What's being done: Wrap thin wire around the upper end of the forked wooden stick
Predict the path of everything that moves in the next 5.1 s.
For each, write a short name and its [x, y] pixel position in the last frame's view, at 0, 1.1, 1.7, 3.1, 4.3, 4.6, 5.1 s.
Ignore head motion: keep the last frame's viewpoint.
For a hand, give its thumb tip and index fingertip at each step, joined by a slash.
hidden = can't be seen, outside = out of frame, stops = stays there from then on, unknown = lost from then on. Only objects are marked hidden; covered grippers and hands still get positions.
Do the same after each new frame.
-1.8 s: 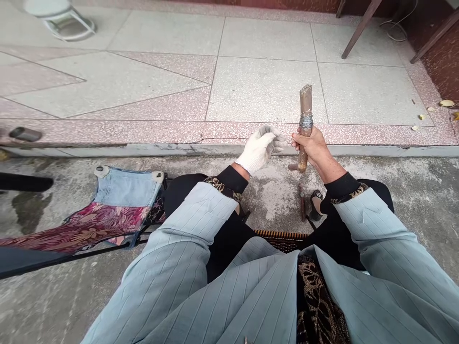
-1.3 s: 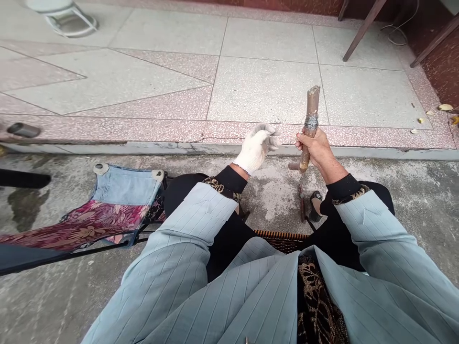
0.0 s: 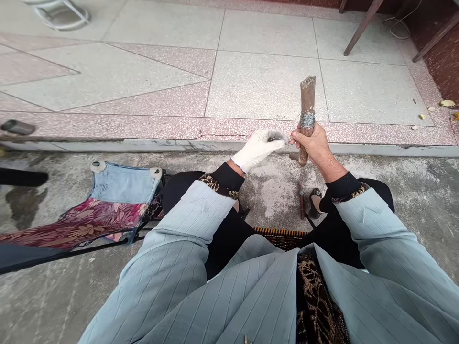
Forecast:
forked wooden stick: [307, 123] [294, 141] [294, 141] [302, 131] [296, 138] [298, 135] [298, 140]
thin metal wire: [307, 119] [292, 136] [293, 134] [302, 127] [295, 130] [298, 127] [296, 131]
left hand: [286, 144]/[288, 144] [285, 159]/[283, 151] [281, 146]/[277, 135] [282, 144]/[283, 144] [280, 149]/[282, 150] [281, 144]/[282, 146] [282, 148]/[283, 147]
right hand: [288, 132]/[299, 128] [282, 154]/[289, 146] [285, 153]/[289, 146] [290, 144]/[295, 136] [286, 149]/[291, 141] [285, 143]/[292, 139] [286, 149]/[291, 141]

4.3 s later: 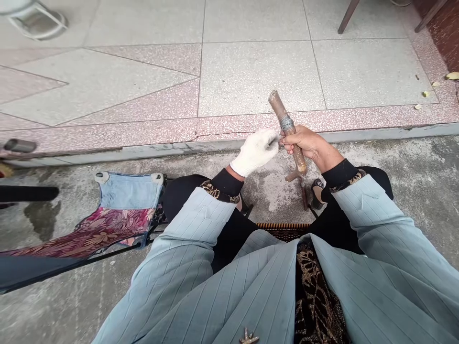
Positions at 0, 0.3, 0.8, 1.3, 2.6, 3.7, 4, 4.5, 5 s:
forked wooden stick: [289, 132] [291, 129] [291, 134] [290, 132] [297, 134] [296, 135] [299, 130] [288, 133] [285, 135]
thin metal wire: [287, 124] [289, 120] [288, 125] [288, 124] [297, 126] [296, 128] [298, 126] [290, 134] [288, 138]
left hand: [274, 145]/[276, 146] [274, 140]/[276, 141] [276, 144]/[276, 143] [283, 138]/[278, 139] [277, 136]/[275, 139] [276, 139]/[271, 140] [276, 140]/[274, 142] [280, 146]/[276, 149] [277, 146]/[275, 147]
right hand: [280, 145]/[284, 136] [278, 139]/[284, 134] [279, 144]/[284, 136] [280, 144]/[284, 137] [282, 136]/[287, 134] [286, 141]/[291, 134] [285, 138]/[290, 131] [281, 148]/[283, 141] [279, 148]/[281, 144]

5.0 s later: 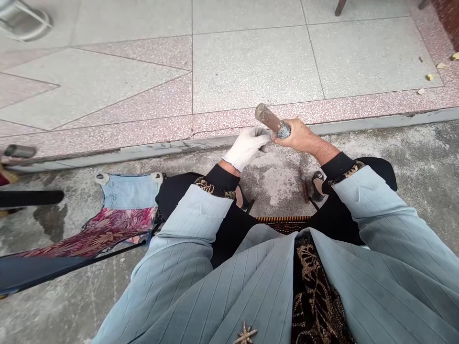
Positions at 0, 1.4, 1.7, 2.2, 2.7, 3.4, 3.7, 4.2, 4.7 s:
forked wooden stick: [280, 127] [293, 115] [291, 115] [294, 118] [296, 117] [285, 124] [289, 124] [299, 125] [306, 118]
thin metal wire: [283, 130] [293, 118] [292, 119] [294, 114] [296, 112] [285, 122] [289, 119] [304, 114] [310, 105]
left hand: [273, 139]/[270, 140] [270, 134]/[274, 131] [271, 128]/[273, 130] [266, 124]/[267, 126] [267, 125]/[268, 127] [268, 131]/[271, 132] [270, 133]/[272, 132] [275, 142]/[279, 140] [265, 126]/[268, 127]
right hand: [274, 141]/[276, 137] [279, 124]/[284, 122] [278, 127]/[283, 124] [279, 120]/[286, 117] [281, 119]/[287, 115] [270, 135]/[276, 131] [275, 128]/[281, 125] [286, 121]/[293, 121] [292, 111]/[298, 113]

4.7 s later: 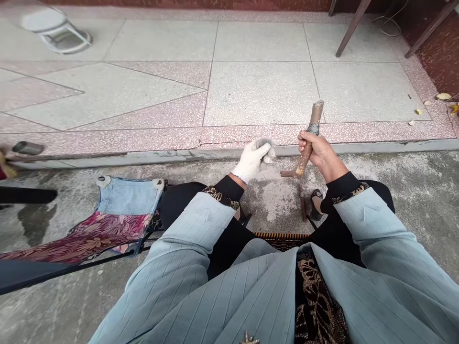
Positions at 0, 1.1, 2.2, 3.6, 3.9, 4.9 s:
forked wooden stick: [310, 140] [295, 158] [296, 160] [302, 156] stops
thin metal wire: [313, 129] [292, 150] [293, 153] [300, 146] stops
left hand: [273, 144]/[275, 144] [272, 163]/[280, 160] [275, 163]/[282, 162] [280, 160]/[288, 157] [280, 160]/[288, 156] [284, 161]/[289, 156]
right hand: [297, 132]/[303, 135] [283, 161]/[286, 161] [284, 165]/[288, 162] [291, 156]/[293, 154] stops

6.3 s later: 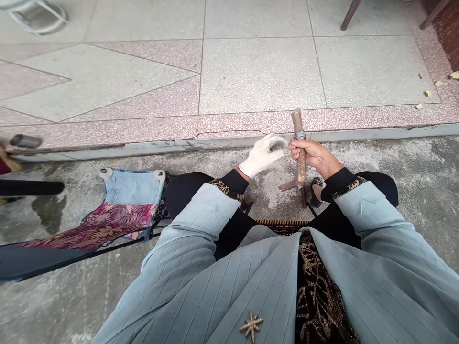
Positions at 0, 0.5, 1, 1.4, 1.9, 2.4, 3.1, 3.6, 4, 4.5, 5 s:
forked wooden stick: [301, 147] [301, 149] [301, 144] [303, 140] [308, 138] [309, 136] [315, 133] [305, 139] [296, 143] [309, 137] [298, 141]
thin metal wire: [299, 135] [299, 135] [302, 133] [304, 131] [307, 130] [305, 126] [307, 126] [297, 132] [289, 137] [305, 128] [293, 134]
left hand: [282, 151]/[285, 145] [283, 151]/[287, 147] [285, 151]/[285, 149] [281, 157]/[284, 155] [278, 161]/[281, 159] [279, 167]/[279, 168] [270, 177]/[273, 181] [280, 167]/[282, 168] [286, 164]/[288, 164] [286, 154]/[290, 157] [291, 155]/[289, 160]
right hand: [288, 145]/[293, 142] [288, 144]/[294, 141] [288, 140]/[294, 138] [290, 140]/[296, 136] [293, 138]/[301, 137] [300, 138]/[302, 135] [315, 134]/[315, 142] unknown

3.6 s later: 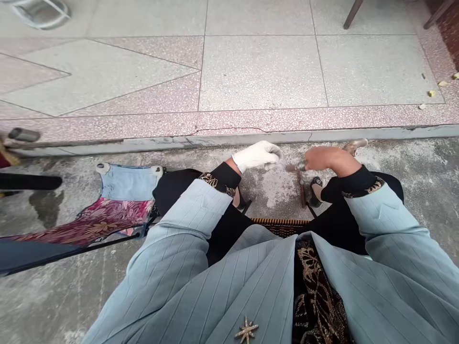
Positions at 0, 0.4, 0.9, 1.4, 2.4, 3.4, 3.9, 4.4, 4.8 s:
forked wooden stick: [304, 134] [295, 139] [308, 133] [297, 137] [314, 129] [305, 133] [313, 130] [317, 126] [318, 125]
thin metal wire: [296, 127] [288, 133] [304, 123] [292, 129] [312, 115] [302, 121] [311, 116] [315, 111] [316, 109]
left hand: [278, 164]/[280, 165] [285, 161]/[287, 162] [285, 150]/[289, 154] [290, 152]/[288, 157] [284, 151]/[285, 153] [263, 138]/[259, 135] [258, 135]/[259, 131] [259, 143]/[265, 140] [259, 144]/[265, 141]

